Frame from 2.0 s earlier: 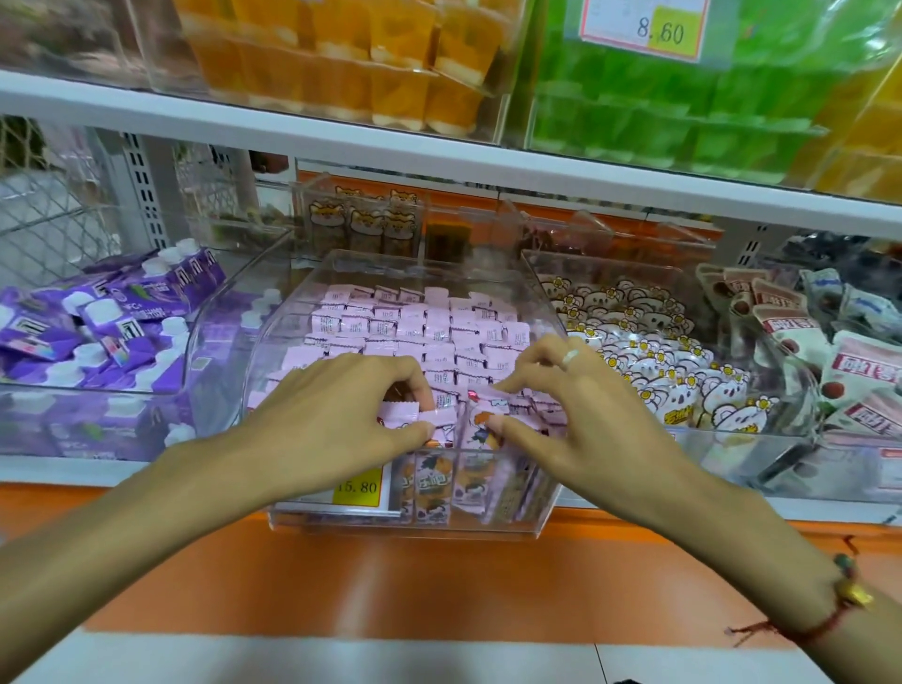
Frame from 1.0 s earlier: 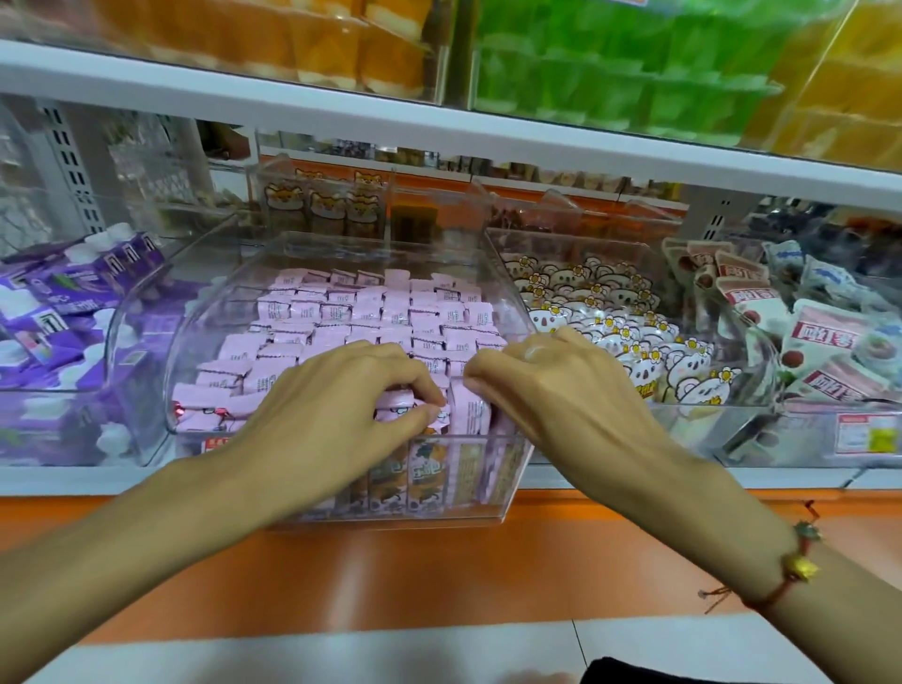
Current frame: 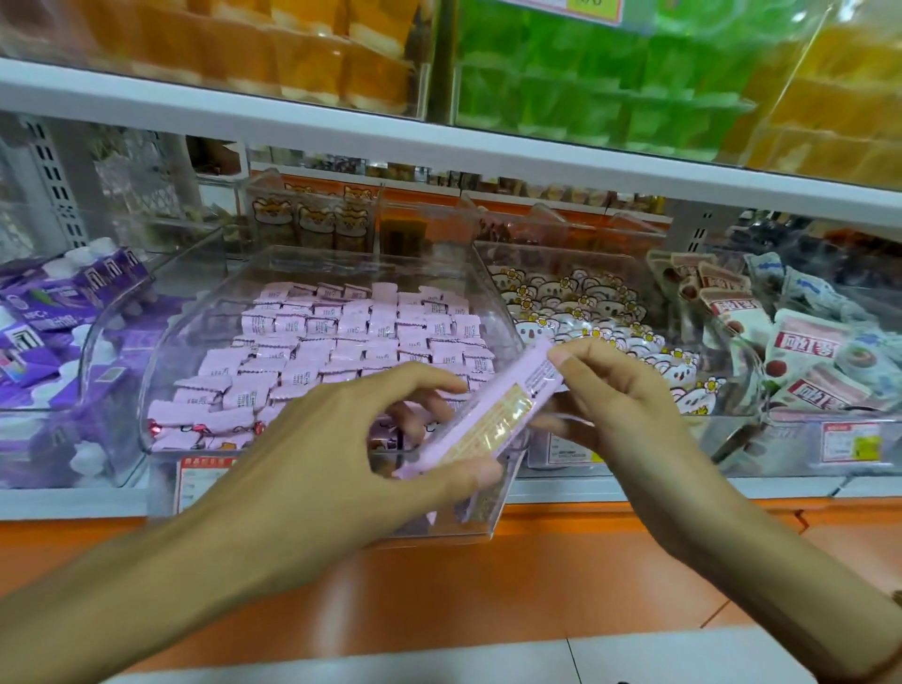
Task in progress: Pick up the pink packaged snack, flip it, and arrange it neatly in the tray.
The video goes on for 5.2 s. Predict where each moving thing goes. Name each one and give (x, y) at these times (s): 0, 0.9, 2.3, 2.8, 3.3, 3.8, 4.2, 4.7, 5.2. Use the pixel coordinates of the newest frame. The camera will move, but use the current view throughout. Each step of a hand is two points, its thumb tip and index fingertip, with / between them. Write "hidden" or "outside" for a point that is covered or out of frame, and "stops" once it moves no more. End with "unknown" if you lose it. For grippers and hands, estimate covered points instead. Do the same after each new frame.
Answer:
pink snack packet: (486, 413) (522, 346) (455, 472) stops
pink snack packet: (480, 481) (480, 481) (480, 481) (490, 467) (538, 344) (445, 356) (518, 340) (504, 379) (496, 447)
left hand: (499, 481)/(487, 379) (447, 429)/(454, 390) (436, 425)/(461, 405) (456, 432)/(476, 407) (480, 399)/(479, 333) (420, 290)/(433, 367) (455, 404)/(461, 375) (449, 423)/(453, 411) (448, 426)/(450, 407)
right hand: (544, 355)/(526, 378) (504, 371)/(491, 360) (470, 409)/(463, 403) (493, 401)/(498, 404) (610, 284)/(594, 300) (459, 404)/(454, 314) (519, 339)/(523, 314) (504, 379)/(496, 310) (494, 401)/(486, 367)

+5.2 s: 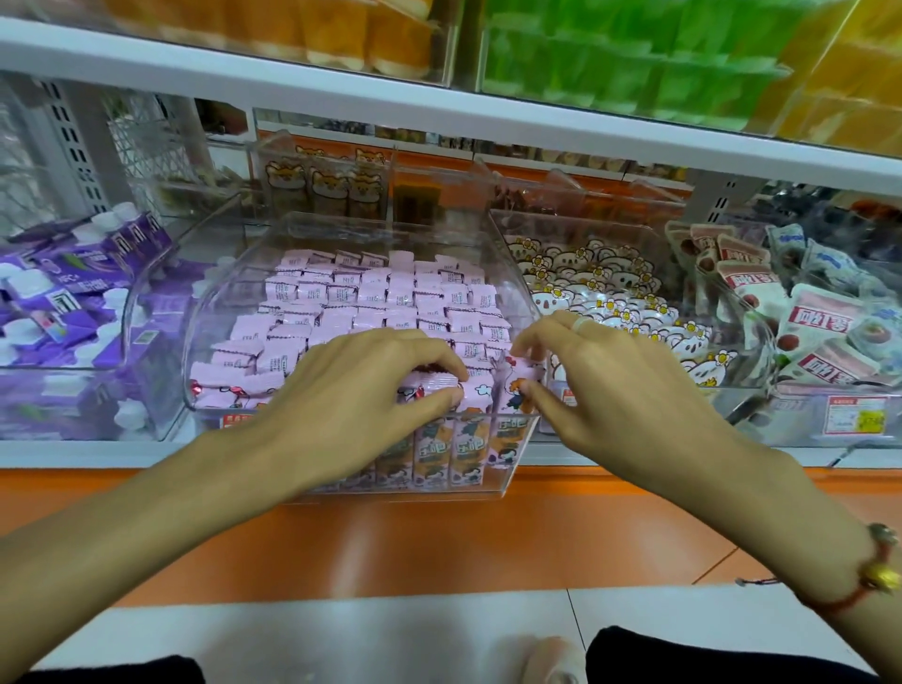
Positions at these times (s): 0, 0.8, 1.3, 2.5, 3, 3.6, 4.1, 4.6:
pink snack packet: (513, 412) (509, 424) (520, 399) (503, 435) stops
pink snack packet: hidden hidden hidden hidden (505, 359) (520, 317) (507, 298) (516, 278)
left hand: (468, 391)/(470, 374) (483, 366)/(475, 352) (535, 401)/(513, 349) (502, 407)/(520, 389) (502, 353)/(486, 338) (501, 370)/(479, 353) (497, 315)/(503, 284) (428, 215)/(471, 300)
right hand: (511, 370)/(504, 337) (508, 393)/(513, 377) (510, 425)/(527, 354) (535, 365)/(540, 315) (477, 371)/(483, 346) (553, 256)/(546, 268) (579, 268)/(554, 285) (497, 309)/(502, 265)

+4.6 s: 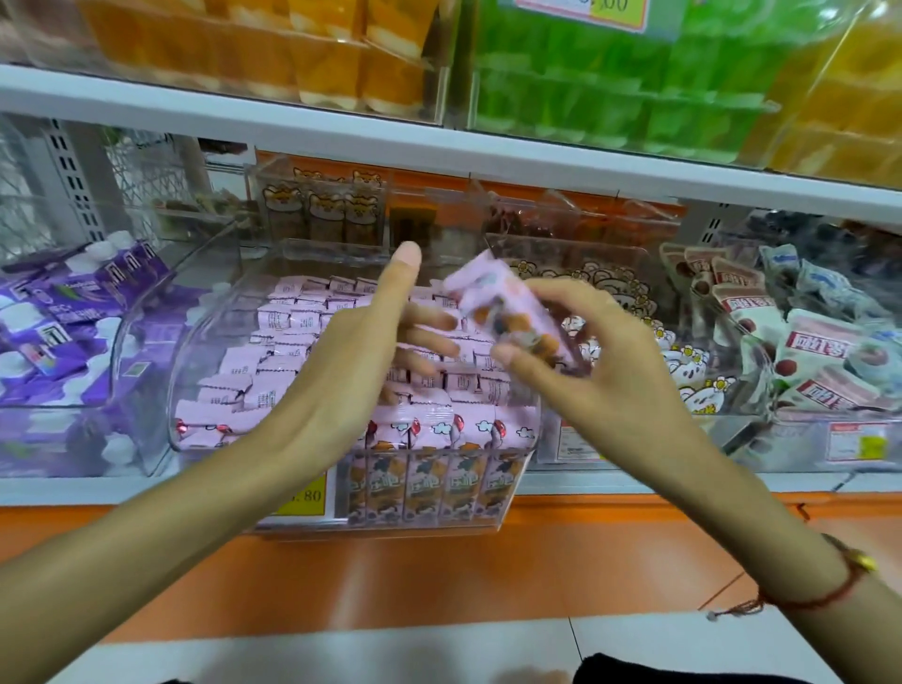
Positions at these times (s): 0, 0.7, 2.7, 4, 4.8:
pink snack packet: (510, 313) (533, 323) hidden hidden hidden
pink snack packet: hidden hidden (459, 392) (477, 294) (466, 359)
left hand: (420, 257)/(465, 336) (497, 436)/(527, 416) (440, 427)/(469, 396) (398, 260)/(425, 341) (446, 429)/(459, 407)
right hand: (491, 345)/(496, 300) (499, 340)/(534, 278) (447, 366)/(450, 374) (471, 325)/(472, 294) (449, 374)/(459, 324)

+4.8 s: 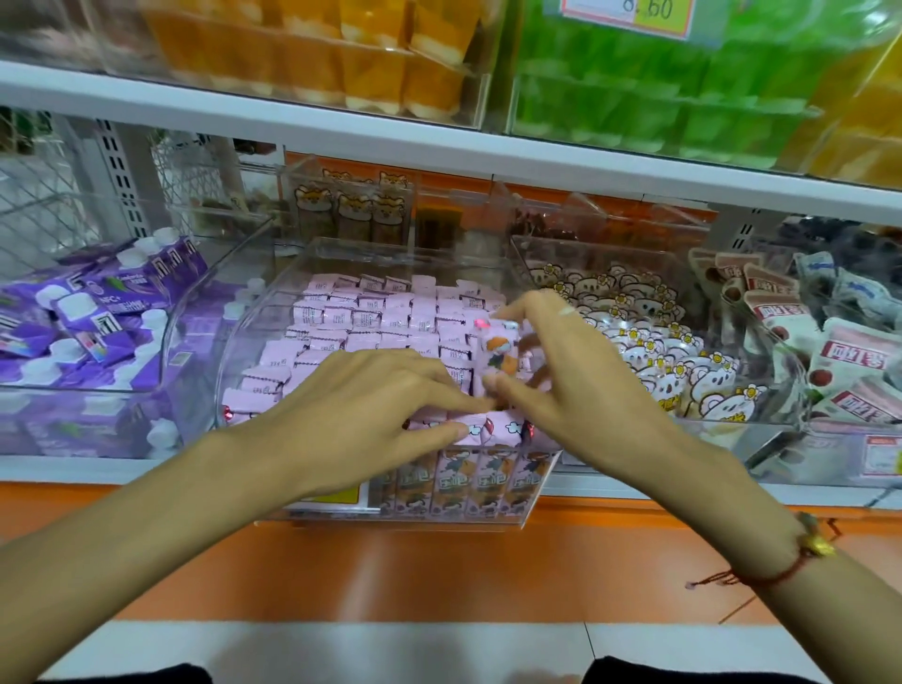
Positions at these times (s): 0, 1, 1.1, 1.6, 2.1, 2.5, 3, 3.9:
pink snack packet: (496, 358) (463, 390) hidden hidden hidden hidden hidden hidden
pink snack packet: hidden hidden hidden (462, 399) (452, 368) (516, 289) (413, 313) (486, 307)
left hand: (477, 425)/(488, 404) (435, 380)/(444, 366) (431, 380)/(453, 368) unknown
right hand: (480, 372)/(490, 323) (463, 376)/(457, 371) (451, 401)/(449, 382) (454, 397)/(453, 395) (453, 320)/(460, 322) (590, 255)/(565, 264) (463, 307)/(482, 246) (470, 317)/(535, 228)

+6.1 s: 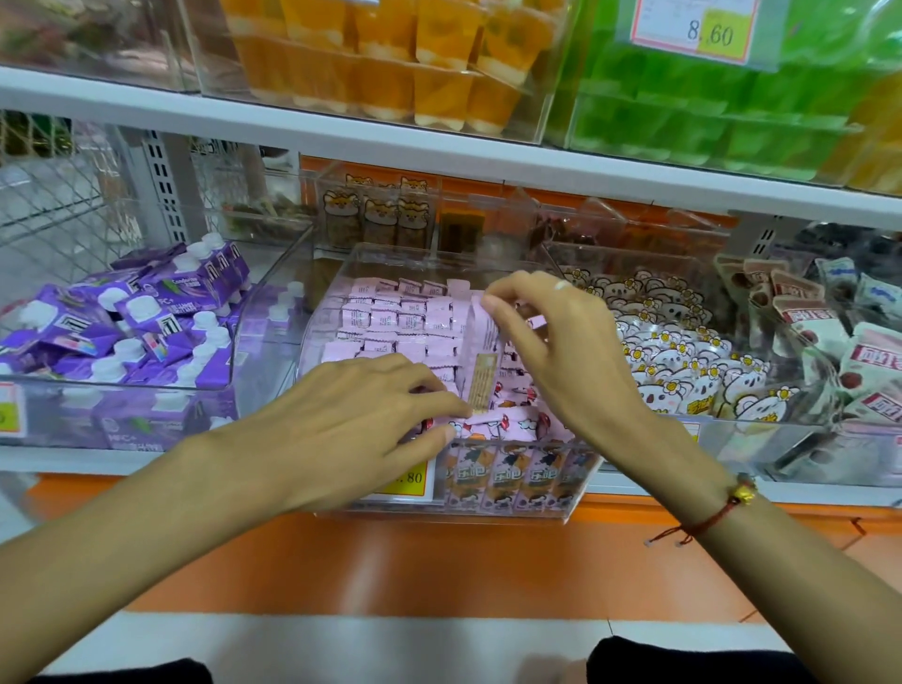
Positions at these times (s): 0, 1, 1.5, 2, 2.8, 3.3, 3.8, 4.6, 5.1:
pink snack packet: (481, 354) (471, 337) (506, 325) (484, 375) hidden hidden hidden hidden hidden
pink snack packet: hidden hidden hidden hidden hidden hidden hidden (454, 387) (428, 296)
left hand: (465, 417)/(492, 390) (449, 295)/(453, 319) (451, 396)/(459, 380) (451, 398)/(454, 354) (472, 424)/(500, 366) (332, 351)/(307, 274) (343, 358)/(332, 294) (465, 348)/(454, 354) (386, 234)/(393, 249)
right hand: (487, 297)/(483, 310) (464, 360)/(464, 300) (488, 323)/(512, 309) (470, 395)/(483, 368) (490, 441)/(486, 366) (438, 424)/(438, 350) (473, 412)/(450, 367) (455, 409)/(471, 390) (457, 395)/(484, 339)

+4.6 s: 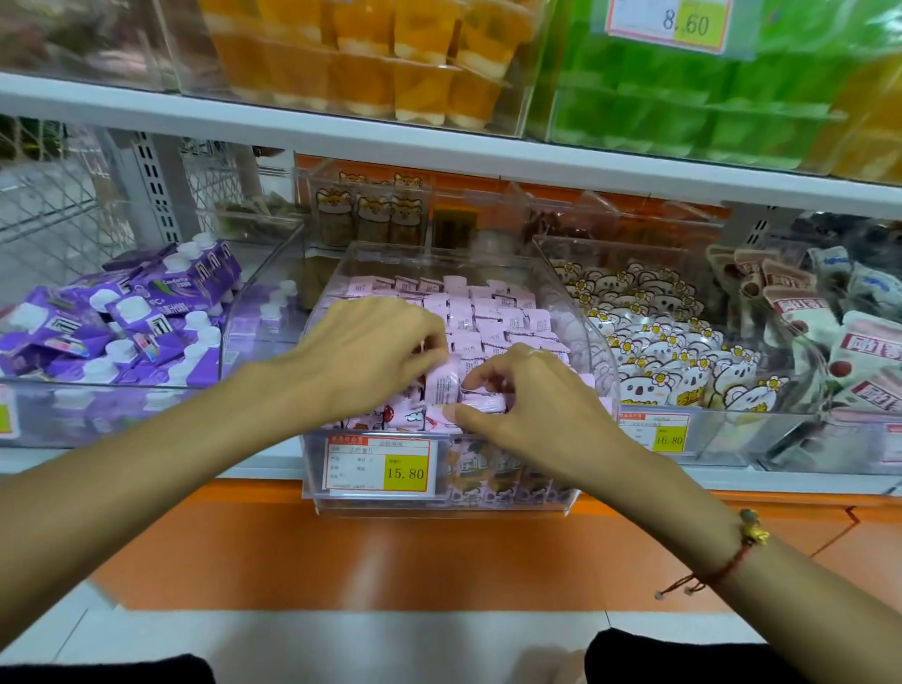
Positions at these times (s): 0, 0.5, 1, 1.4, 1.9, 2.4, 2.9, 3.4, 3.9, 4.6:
pink snack packet: (441, 382) (409, 291) (469, 311) (464, 305) (478, 344) (443, 379) hidden hidden hidden hidden
pink snack packet: hidden hidden hidden hidden hidden hidden hidden (405, 365) (409, 368) (459, 276)
left hand: (452, 342)/(441, 349) (364, 230)/(372, 245) (437, 317)/(442, 275) (426, 303)/(425, 324) (439, 407)/(438, 380) (436, 411)/(425, 372) (442, 400)/(468, 373) (327, 356)/(327, 306) (399, 414)/(429, 366) (377, 368)/(375, 284)
right hand: (441, 404)/(459, 384) (442, 390)/(470, 334) (508, 287)/(489, 302) (517, 282)/(486, 296) (498, 321)/(521, 303) (456, 375)/(431, 357) (467, 389)/(453, 377) (410, 352)/(409, 356) (411, 369)/(403, 376) (531, 239)/(509, 248)

